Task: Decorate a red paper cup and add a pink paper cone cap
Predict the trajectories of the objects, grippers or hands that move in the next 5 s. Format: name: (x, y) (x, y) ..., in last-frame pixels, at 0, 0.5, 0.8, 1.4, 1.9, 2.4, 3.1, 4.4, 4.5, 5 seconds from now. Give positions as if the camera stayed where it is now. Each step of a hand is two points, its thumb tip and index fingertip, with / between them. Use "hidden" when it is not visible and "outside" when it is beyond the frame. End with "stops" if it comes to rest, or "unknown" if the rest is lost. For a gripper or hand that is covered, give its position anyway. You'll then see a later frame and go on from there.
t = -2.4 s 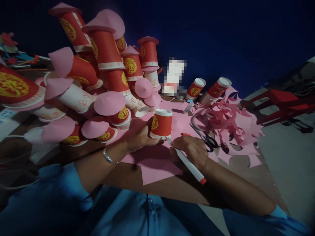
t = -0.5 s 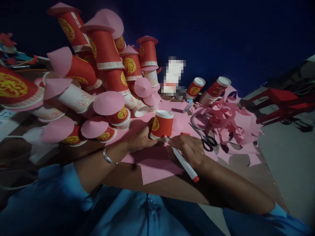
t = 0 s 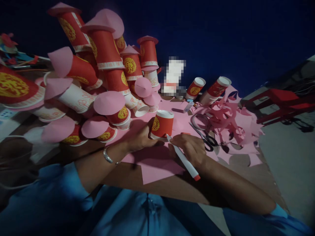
red paper cup with gold emblem: (163, 125) (163, 124) (162, 124) (162, 124) (161, 124) (161, 124) (158, 119) (161, 123) stops
left hand: (168, 143)/(164, 125) (168, 141)/(164, 125) (169, 141)/(164, 125) (166, 141)/(164, 125) (165, 141)/(164, 126) (165, 141)/(163, 124) (162, 136)/(162, 121) (164, 141)/(164, 121) stops

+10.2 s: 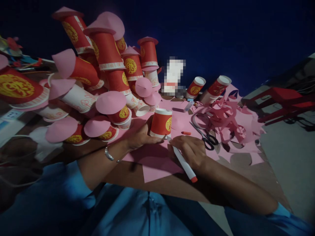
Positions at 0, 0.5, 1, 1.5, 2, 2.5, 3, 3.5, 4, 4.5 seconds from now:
white marker with red end: (182, 161) (181, 162) (184, 168) (181, 157) (184, 161) (186, 157) stops
left hand: (165, 141)/(164, 120) (166, 141)/(164, 120) (165, 141)/(164, 119) (162, 135)/(166, 116) (161, 137)/(164, 117) (161, 139)/(165, 116) (161, 141)/(165, 118) stops
right hand: (170, 143)/(169, 146) (169, 145)/(167, 147) (169, 150)/(167, 151) (169, 144)/(167, 141) (170, 147)/(168, 145) (171, 144)/(170, 143) stops

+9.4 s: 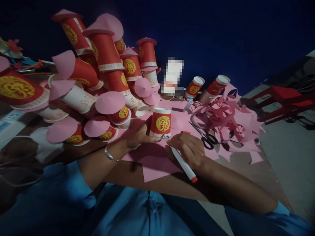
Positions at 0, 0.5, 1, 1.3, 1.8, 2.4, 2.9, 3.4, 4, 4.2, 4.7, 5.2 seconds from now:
right hand: (168, 144)/(166, 146) (167, 145)/(165, 140) (170, 147)/(168, 147) (170, 144)/(168, 144) (169, 144)/(168, 146) (170, 145)/(168, 146) (169, 144)/(166, 145) (170, 143)/(167, 144) (170, 146)/(168, 148) stops

